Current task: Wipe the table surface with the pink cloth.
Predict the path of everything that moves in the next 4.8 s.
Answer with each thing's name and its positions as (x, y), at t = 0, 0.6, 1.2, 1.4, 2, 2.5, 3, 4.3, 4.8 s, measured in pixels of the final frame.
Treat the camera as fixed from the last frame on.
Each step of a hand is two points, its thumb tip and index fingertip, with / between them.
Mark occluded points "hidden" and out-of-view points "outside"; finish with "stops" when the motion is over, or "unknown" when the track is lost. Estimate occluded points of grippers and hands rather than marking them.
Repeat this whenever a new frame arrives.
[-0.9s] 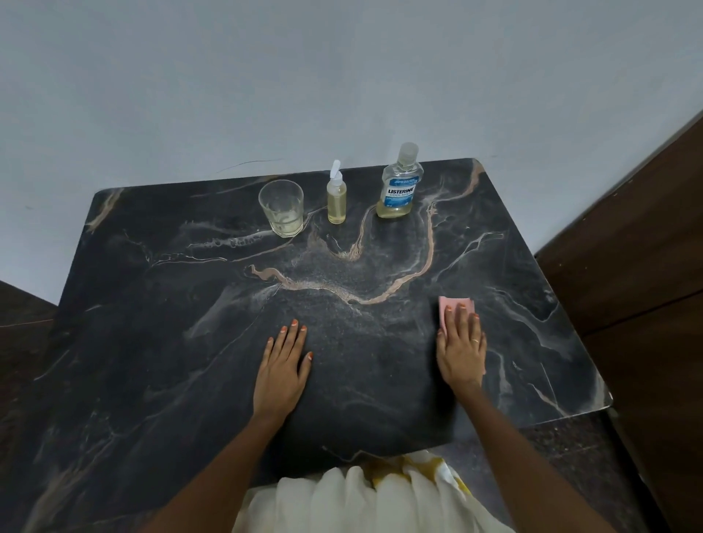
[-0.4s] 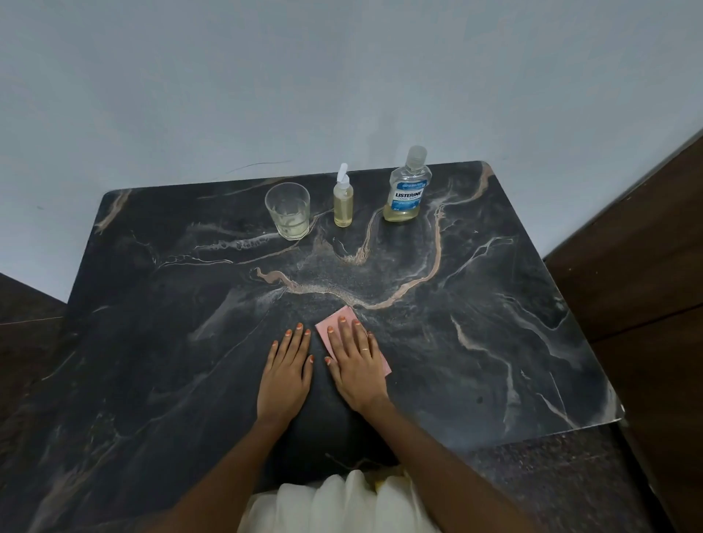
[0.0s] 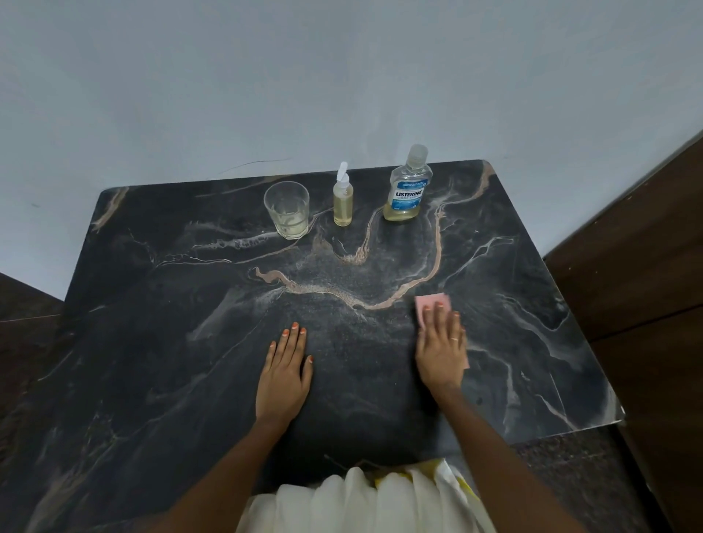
pink cloth: (440, 330) (359, 320) (497, 330) (459, 332) (420, 355) (461, 351) (413, 387) (489, 378) (464, 336)
right hand: (423, 330)/(432, 305) (337, 327)/(344, 298) (477, 328)/(491, 308) (437, 331)/(451, 308) (399, 367)/(403, 336) (440, 352)/(450, 326) (402, 405)/(400, 385) (470, 382)/(478, 353) (445, 336)/(459, 311)

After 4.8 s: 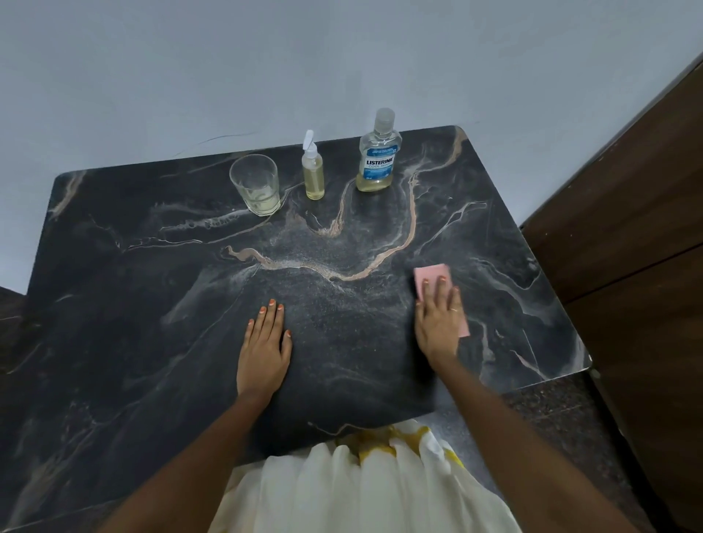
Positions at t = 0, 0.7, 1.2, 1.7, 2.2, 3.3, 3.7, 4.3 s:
pink cloth: (440, 300) (436, 284) (337, 301) (383, 307) (360, 320) (246, 258) (204, 217) (206, 204)
left hand: (285, 332)/(277, 305) (286, 330)/(277, 302) (287, 332)/(279, 303) (286, 330)/(276, 301) (343, 328)/(330, 309) (232, 269)/(230, 264) (186, 224)/(188, 217) (186, 212)/(190, 207)
right hand: (422, 301)/(435, 276) (418, 285)/(427, 263) (316, 315)/(320, 285) (367, 315)/(369, 287) (364, 320)/(368, 300) (264, 254)/(256, 246) (219, 217)/(217, 214) (224, 218)/(222, 203)

